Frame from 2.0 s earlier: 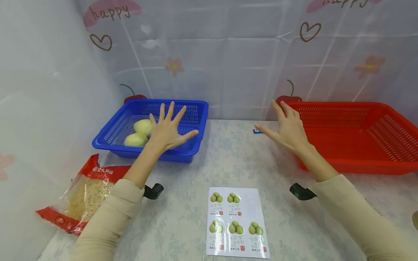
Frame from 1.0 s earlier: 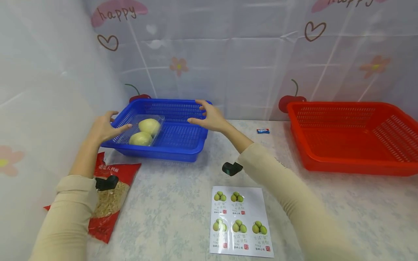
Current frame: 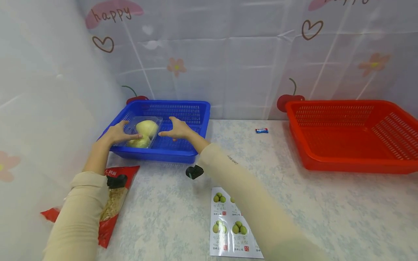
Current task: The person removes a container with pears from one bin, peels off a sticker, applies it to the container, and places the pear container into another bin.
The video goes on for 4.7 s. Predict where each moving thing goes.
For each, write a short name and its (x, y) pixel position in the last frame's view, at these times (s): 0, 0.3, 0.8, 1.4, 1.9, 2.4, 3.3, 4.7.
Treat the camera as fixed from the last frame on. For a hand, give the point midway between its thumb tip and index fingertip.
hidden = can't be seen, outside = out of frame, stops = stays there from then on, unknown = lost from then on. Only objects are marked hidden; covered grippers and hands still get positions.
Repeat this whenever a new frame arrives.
clear plastic container with two pears: (142, 133) (146, 133) (153, 133) (158, 126) (166, 115) (185, 108) (232, 119) (246, 151)
left hand: (136, 128) (138, 129) (140, 131) (145, 126) (152, 114) (169, 108) (215, 121) (232, 146)
right hand: (166, 125) (165, 128) (159, 139) (170, 130) (179, 116) (202, 111) (251, 124) (263, 159)

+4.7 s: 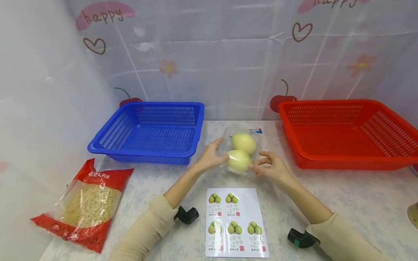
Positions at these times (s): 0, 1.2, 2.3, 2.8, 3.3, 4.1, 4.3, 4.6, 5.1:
left hand: (227, 147) (227, 163) (225, 151) (221, 164) (226, 192) (224, 194) (224, 196) stops
right hand: (257, 158) (257, 133) (265, 157) (267, 156) (246, 178) (234, 195) stops

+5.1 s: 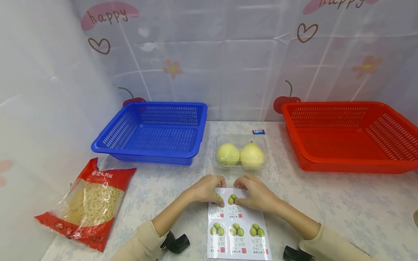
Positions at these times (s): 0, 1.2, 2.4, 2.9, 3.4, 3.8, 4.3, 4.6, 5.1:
white sheet of pear stickers: (238, 222) (243, 215) (243, 213) (241, 211) stops
pear label sticker: (234, 206) (237, 200) (238, 197) (238, 190) (247, 163) (244, 146) stops
left hand: (225, 199) (229, 193) (227, 193) (226, 191) (228, 178) (237, 157) (242, 147) stops
right hand: (237, 196) (236, 195) (241, 191) (244, 184) (253, 158) (251, 141) (246, 138) (246, 139) (246, 142)

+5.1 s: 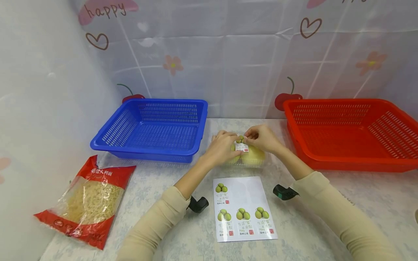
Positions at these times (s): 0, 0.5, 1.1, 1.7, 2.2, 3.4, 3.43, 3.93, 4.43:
clear plastic container with two pears: (242, 151) (242, 151) (242, 151) (242, 151) (242, 151) (242, 149) (242, 148) (256, 127) (297, 111)
pear label sticker: (242, 145) (241, 146) (241, 146) (242, 147) (242, 147) (242, 144) (242, 142) (258, 122) (300, 103)
left hand: (245, 147) (244, 146) (240, 144) (240, 156) (236, 160) (225, 149) (225, 149) (238, 130) (276, 115)
right hand: (247, 140) (243, 143) (247, 149) (251, 160) (260, 162) (265, 149) (265, 148) (283, 126) (324, 106)

